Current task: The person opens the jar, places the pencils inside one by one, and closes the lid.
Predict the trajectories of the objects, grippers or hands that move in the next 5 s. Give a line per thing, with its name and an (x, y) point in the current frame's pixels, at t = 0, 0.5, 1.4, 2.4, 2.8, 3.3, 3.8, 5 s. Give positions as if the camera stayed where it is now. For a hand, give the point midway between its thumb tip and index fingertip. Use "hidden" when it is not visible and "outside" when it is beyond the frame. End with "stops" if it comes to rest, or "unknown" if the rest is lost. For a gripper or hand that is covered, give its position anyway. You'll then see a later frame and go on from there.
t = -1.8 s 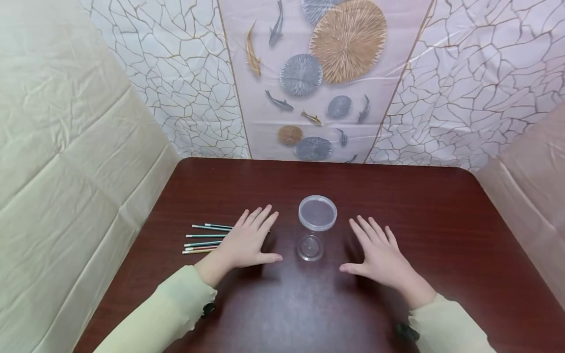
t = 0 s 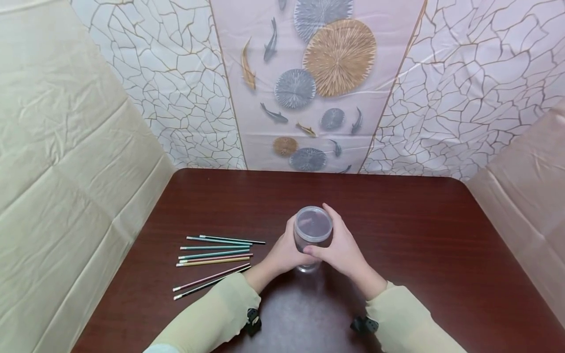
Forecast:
right hand: (319, 224) (315, 222) (308, 222) (313, 214) (309, 226) (309, 223) stops

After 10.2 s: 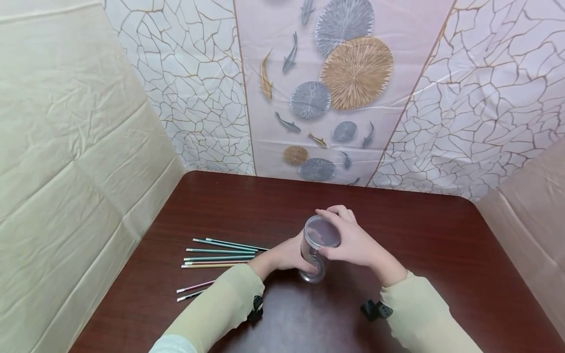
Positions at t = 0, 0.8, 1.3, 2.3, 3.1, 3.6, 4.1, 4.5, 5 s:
clear round plastic lid: (322, 232) (321, 232) (320, 231) (330, 223) (365, 229) (380, 235) (377, 244) (372, 257) (373, 256)
right hand: (322, 229) (327, 229) (323, 231) (332, 222) (366, 227) (380, 234) (378, 242) (372, 254) (374, 254)

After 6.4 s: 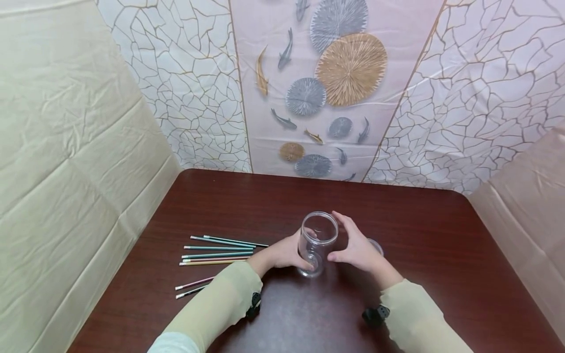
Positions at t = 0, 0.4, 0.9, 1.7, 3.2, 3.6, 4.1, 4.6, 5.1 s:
black pencil: (237, 241) (237, 241) (237, 241) (237, 241) (235, 238) (235, 236) (240, 232) (254, 220) (266, 214)
left hand: (320, 248) (319, 246) (317, 247) (284, 242) (264, 243) (264, 237) (268, 227) (276, 207) (280, 193)
right hand: (334, 232) (319, 233) (319, 233) (318, 235) (317, 237) stops

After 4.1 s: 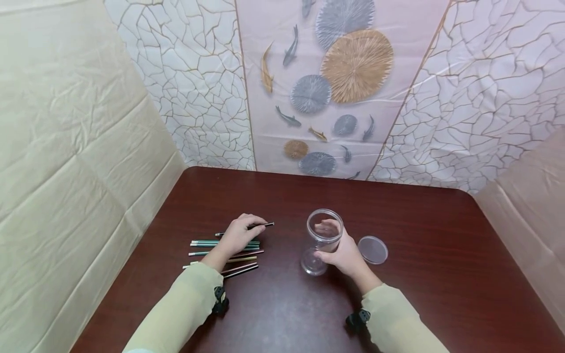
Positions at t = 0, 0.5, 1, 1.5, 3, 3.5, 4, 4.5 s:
black pencil: (245, 229) (259, 218) (271, 212) (284, 213) (302, 218) (309, 225) (317, 232) (320, 237)
left hand: (272, 225) (281, 204) (285, 191) (283, 186) (292, 198) (303, 208) (314, 220) (320, 225)

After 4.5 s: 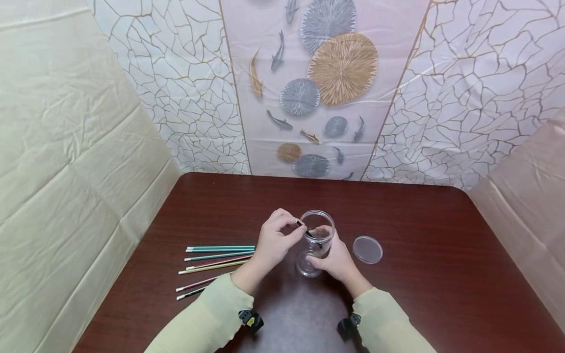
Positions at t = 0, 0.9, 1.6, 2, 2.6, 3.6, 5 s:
left hand: (310, 226) (290, 220) (275, 225) (266, 232) (257, 238) (257, 249) (254, 228)

